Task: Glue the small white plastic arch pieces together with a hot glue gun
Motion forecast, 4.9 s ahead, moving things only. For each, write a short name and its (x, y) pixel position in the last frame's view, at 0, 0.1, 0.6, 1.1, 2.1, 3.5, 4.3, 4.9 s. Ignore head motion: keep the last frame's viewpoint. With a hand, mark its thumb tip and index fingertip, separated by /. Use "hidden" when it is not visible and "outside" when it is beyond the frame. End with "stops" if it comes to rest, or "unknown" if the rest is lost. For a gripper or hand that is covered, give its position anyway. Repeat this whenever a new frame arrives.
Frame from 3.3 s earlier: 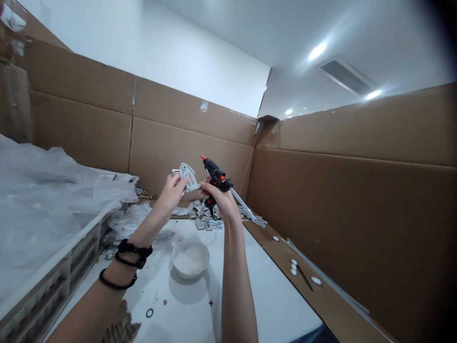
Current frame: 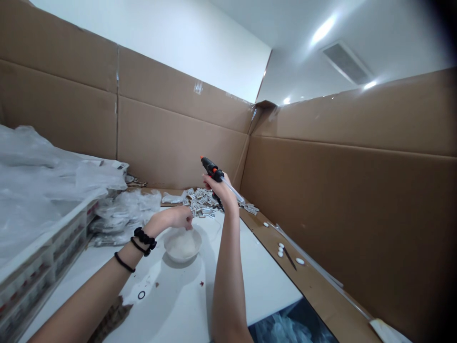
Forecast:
black and orange hot glue gun: (213, 171) (213, 171) (204, 173) (220, 165) (202, 161) (206, 169) (200, 169) (201, 169)
white plastic arch piece: (190, 197) (189, 194) (183, 174) (185, 173) (182, 172) (169, 166) (173, 171) (174, 172)
small translucent backing sheet: hidden hidden hidden (202, 172) (186, 168) hidden hidden hidden
left hand: (188, 227)/(187, 229) (190, 216)/(189, 220) (191, 182)/(189, 188) (184, 182)/(182, 171) (188, 177)/(186, 165) (167, 158)/(164, 159) (175, 161)/(176, 157) (178, 162)/(176, 158)
right hand: (204, 175)/(206, 180) (204, 174)/(206, 180) (196, 179)/(198, 184) (207, 167)/(207, 171) (194, 166)/(196, 168) (214, 161)/(199, 178) (204, 164)/(200, 179) (205, 164)/(201, 181)

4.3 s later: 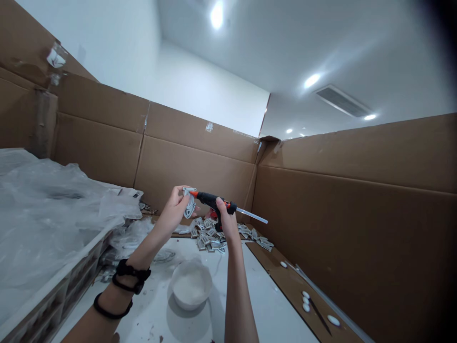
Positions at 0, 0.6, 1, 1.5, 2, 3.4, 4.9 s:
black and orange hot glue gun: (214, 202) (214, 202) (214, 203) (215, 203) (228, 199) (217, 201) (234, 198)
right hand: (218, 197)/(212, 212) (218, 197)/(214, 213) (218, 197)/(214, 213) (218, 198)/(215, 215) (224, 193)/(221, 209) (221, 195)/(216, 213) (225, 192)/(227, 207)

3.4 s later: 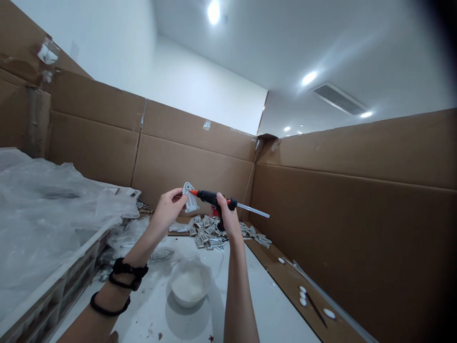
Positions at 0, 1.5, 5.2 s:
black and orange hot glue gun: (214, 199) (231, 196) (205, 197)
left hand: (191, 194)/(193, 192) (190, 196)/(191, 194) (176, 199)/(181, 196)
right hand: (219, 193)/(213, 211) (223, 190)/(225, 205) (195, 197)/(196, 201)

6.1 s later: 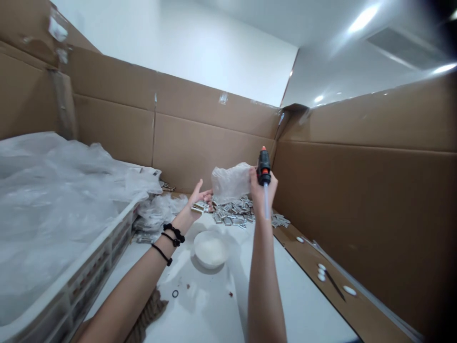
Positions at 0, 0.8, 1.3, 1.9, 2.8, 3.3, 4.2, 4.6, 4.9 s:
black and orange hot glue gun: (264, 168) (271, 169) (272, 170) (259, 164) (265, 167) (234, 180) (215, 177) (225, 170) (238, 171)
clear plastic bag: (231, 183) (225, 184) (115, 136) hidden hidden hidden hidden hidden hidden
bunch of white plastic arch pieces: hidden (183, 201) (131, 182) (144, 185) (181, 202) (197, 209) (190, 185) hidden hidden
white plastic arch piece: hidden hidden hidden hidden hidden hidden (196, 186) (207, 178) (216, 182)
right hand: (253, 168)/(253, 171) (254, 167)/(255, 169) (255, 170)/(257, 169) (252, 169)/(253, 168) (253, 170)/(252, 168) (227, 188)/(227, 190) (202, 184)/(204, 190) (216, 177)/(219, 179) (229, 175)/(231, 179)

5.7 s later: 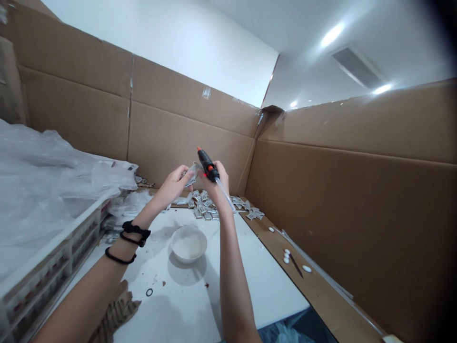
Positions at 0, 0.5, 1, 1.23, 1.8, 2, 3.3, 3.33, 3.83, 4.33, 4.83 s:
black and orange hot glue gun: (208, 166) (206, 169) (206, 169) (207, 169) (205, 170) (205, 170) (216, 168) (217, 168) (221, 169) (234, 166) (215, 171)
white plastic arch piece: (191, 176) (180, 168) (181, 167) (182, 167) (180, 169) (180, 169) (176, 169) (176, 169) (180, 172) (189, 169) (184, 169)
left hand: (195, 172)/(193, 178) (182, 162)/(184, 164) unknown
right hand: (200, 170)/(207, 173) (202, 165)/(200, 183) (202, 165)/(203, 183) (203, 165)/(205, 183) (202, 166)/(205, 185) (202, 166)/(206, 184) (209, 163)/(209, 180) (209, 163)/(210, 179) (213, 164)/(212, 178) (229, 161)/(223, 175) (215, 166)/(210, 183)

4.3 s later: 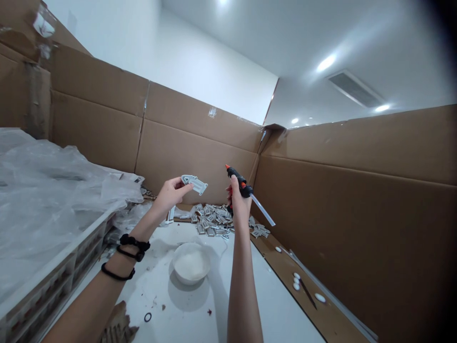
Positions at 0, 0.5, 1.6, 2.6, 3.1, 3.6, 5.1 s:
black and orange hot glue gun: (239, 182) (221, 187) (215, 188) (215, 189) (221, 183) (223, 184) (273, 241)
bunch of white plastic arch pieces: (170, 214) (168, 219) (170, 219) (172, 221) (178, 217) (183, 217) hidden
left hand: (195, 185)/(194, 184) (191, 182)/(194, 182) (192, 184)/(194, 181) (190, 185)/(192, 184) (194, 185)/(190, 183) (198, 188)/(196, 186) (205, 245)/(203, 248)
right hand: (234, 177)/(228, 190) (221, 182)/(215, 198) (213, 184)/(215, 201) (212, 185)/(220, 202) (209, 190)/(206, 192) (211, 192)/(212, 193) (271, 227)/(271, 229)

